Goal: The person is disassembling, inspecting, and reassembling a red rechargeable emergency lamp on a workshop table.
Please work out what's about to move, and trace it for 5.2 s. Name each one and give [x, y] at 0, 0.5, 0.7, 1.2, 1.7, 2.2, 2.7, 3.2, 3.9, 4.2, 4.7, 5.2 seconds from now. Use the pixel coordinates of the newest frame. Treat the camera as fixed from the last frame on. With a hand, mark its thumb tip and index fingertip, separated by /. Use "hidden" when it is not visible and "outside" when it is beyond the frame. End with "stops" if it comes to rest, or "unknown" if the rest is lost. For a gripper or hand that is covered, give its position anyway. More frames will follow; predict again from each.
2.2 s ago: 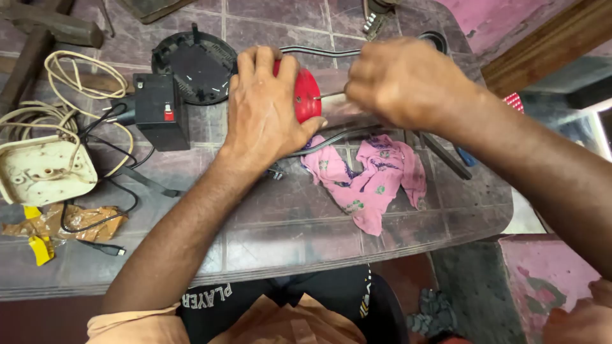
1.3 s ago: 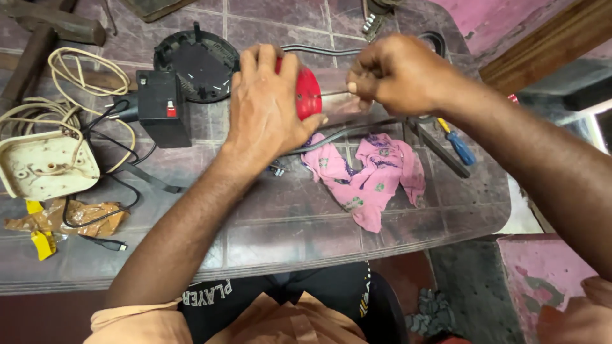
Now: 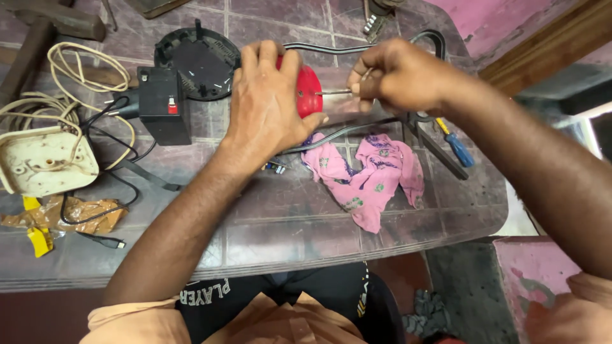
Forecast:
green-handled screwdriver: [358, 91] [356, 94] [368, 94] [356, 92] [347, 95] [345, 94] [365, 95] [354, 94] [360, 97] [341, 96] [365, 98] [358, 96]
left hand: [319, 117]/[295, 63] [320, 122]/[298, 64] [321, 122]/[298, 66] [319, 122]/[296, 65] [322, 122]/[300, 67] [321, 120]/[299, 66] [320, 122]/[298, 67] [321, 124]/[298, 67] [323, 126]/[303, 71] [320, 123]/[300, 69] [324, 123]/[302, 68] [326, 125]/[306, 70]
right hand: [355, 91]/[353, 92] [362, 93]/[359, 93] [365, 109]/[361, 90] [360, 91]/[356, 94] [368, 99]/[371, 93] [373, 102]/[368, 95] [373, 101]/[360, 89] [361, 94]/[356, 90] [360, 97]/[365, 104] [367, 106]/[366, 97] [359, 118]/[359, 103] [362, 95]/[358, 96]

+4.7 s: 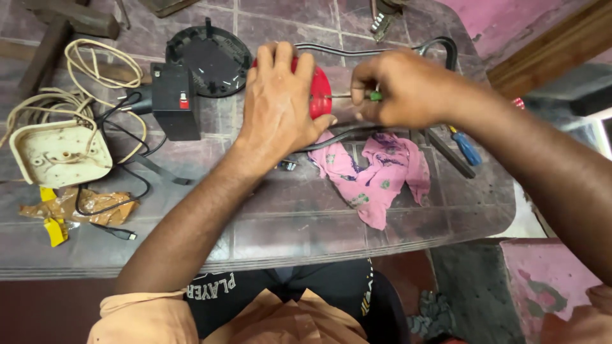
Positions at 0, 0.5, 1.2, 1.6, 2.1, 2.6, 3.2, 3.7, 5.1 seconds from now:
green-handled screwdriver: [371, 96] [363, 94] [365, 94] [345, 97] [369, 103] [362, 103] [352, 102] [346, 101] [348, 104]
right hand: [364, 115]/[365, 100] [368, 93]/[363, 94] [364, 99]/[361, 94] [376, 111]/[357, 93] [376, 108]/[366, 95] [369, 104]/[359, 105] [373, 109]/[372, 105] [372, 118]/[373, 105] [373, 122]/[379, 109]

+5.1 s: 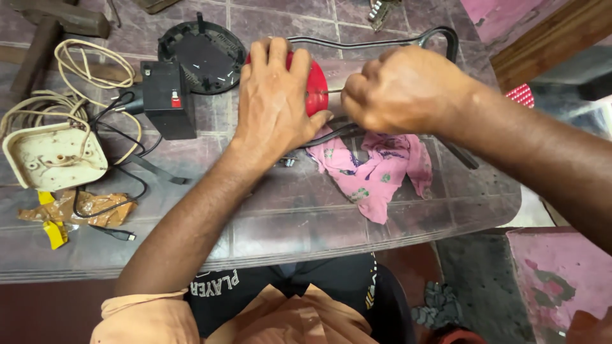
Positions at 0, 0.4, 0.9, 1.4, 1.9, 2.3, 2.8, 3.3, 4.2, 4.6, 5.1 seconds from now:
green-handled screwdriver: [341, 91] [353, 91] [346, 92] [343, 91] [367, 92] [347, 91] [351, 93] [338, 96] [337, 96] [349, 94] [432, 76]
left hand: [324, 116]/[303, 61] [324, 116]/[303, 60] [323, 118]/[302, 61] [323, 117]/[304, 64] [325, 116]/[305, 63] [326, 117]/[307, 66] [326, 120]/[306, 66] [323, 122]/[303, 69] [326, 124]/[305, 71] [326, 123]/[305, 68] [328, 134]/[318, 71]
right hand: [369, 108]/[373, 95] [363, 105]/[357, 91] [359, 91]/[355, 89] [371, 108]/[377, 99] [358, 101]/[355, 90] [378, 109]/[373, 97] [362, 94]/[352, 91] [366, 108]/[365, 99] [362, 108]/[354, 99] [364, 92]/[351, 94] [410, 76]/[421, 65]

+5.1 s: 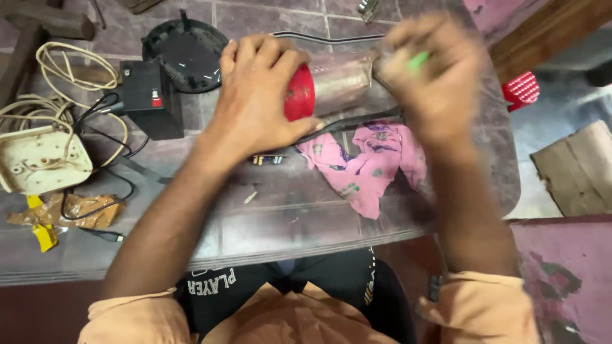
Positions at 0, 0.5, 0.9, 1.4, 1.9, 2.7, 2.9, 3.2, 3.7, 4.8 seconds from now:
red rechargeable emergency lamp: [304, 90] [327, 88] [325, 87] [325, 89] [317, 91] [312, 90] [312, 91] [334, 72] [356, 45] [311, 103]
green-handled screwdriver: [413, 63] [360, 133] [356, 117] [361, 134] [367, 135] [399, 74] [377, 115] [405, 104] [430, 126] [426, 108]
left hand: [316, 126]/[304, 61] [306, 143]/[311, 48] [302, 143]/[307, 34] [299, 147]/[317, 55] [274, 109]/[300, 54] [279, 80]/[286, 53] [275, 97]/[287, 54] [287, 73]/[292, 36] [296, 60]/[298, 33] [271, 53]/[273, 35]
right hand: [391, 63]/[403, 52] [334, 131]/[341, 126] [356, 119]/[371, 106] [360, 136]/[358, 125] [373, 127]/[370, 123] [389, 80]/[381, 72] [364, 119]/[364, 118] [371, 109]/[366, 106] [379, 105]/[385, 95] [430, 110]/[440, 103]

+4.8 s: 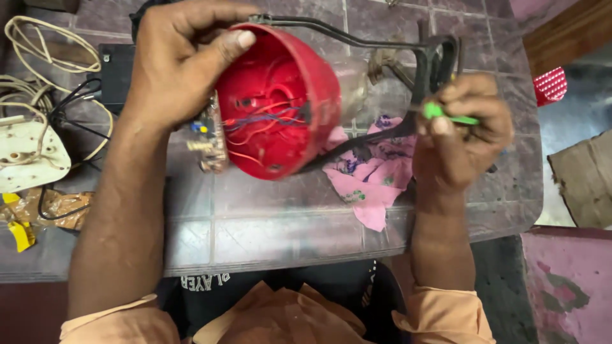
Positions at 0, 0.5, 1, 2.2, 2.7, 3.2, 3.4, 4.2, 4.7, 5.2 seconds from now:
red rechargeable emergency lamp: [296, 100] [290, 100] [295, 96] [328, 87] [332, 121] [309, 103] [310, 101] [298, 62] [317, 61] [331, 65]
green-handled screwdriver: [435, 112] [404, 132] [400, 143] [438, 128] [428, 127] [379, 121] [378, 116] [425, 102] [359, 102] [373, 108]
left hand: [247, 38]/[251, 14] [244, 40]/[251, 17] [252, 36]/[257, 30] [271, 50]/[264, 51] [276, 72]/[272, 72] [283, 67]/[287, 63] [277, 68]/[282, 53] [274, 79]/[268, 59] [295, 95]/[265, 59] [310, 112]/[298, 81]
right hand: [440, 114]/[452, 107] [429, 151]/[452, 134] [408, 160]/[434, 136] [428, 158]/[443, 111] [414, 175]/[422, 112] [355, 122]/[371, 103] [351, 117]/[367, 97] [427, 82]/[423, 58] [388, 74]/[350, 74] [368, 90]/[370, 70]

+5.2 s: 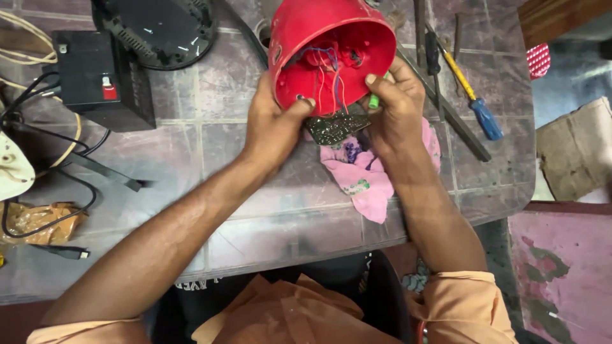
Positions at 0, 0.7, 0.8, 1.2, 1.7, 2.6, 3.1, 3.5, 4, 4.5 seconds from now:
red rechargeable emergency lamp: [330, 50] [332, 56] [332, 56] [333, 57] [344, 52] [336, 53] [338, 46] [313, 45] [326, 76] [325, 61]
green-handled screwdriver: [376, 97] [382, 100] [390, 91] [383, 98] [382, 110] [350, 131] [378, 118] [414, 103] [414, 101] [414, 92]
left hand: [308, 103]/[293, 68] [303, 101]/[293, 65] [303, 102]/[293, 65] [300, 102]/[291, 69] [306, 95]/[285, 66] [293, 90]/[267, 41] [285, 76]/[271, 14] [292, 96]/[299, 71] [300, 112]/[311, 94] [300, 105]/[302, 76]
right hand: [370, 78]/[372, 54] [377, 79]/[378, 55] [377, 78]/[379, 60] [381, 78]/[383, 56] [376, 85]/[371, 65] [343, 108]/[337, 84] [377, 89]/[383, 61] [401, 114]/[417, 76] [385, 117]/[401, 101] [390, 92]/[393, 81]

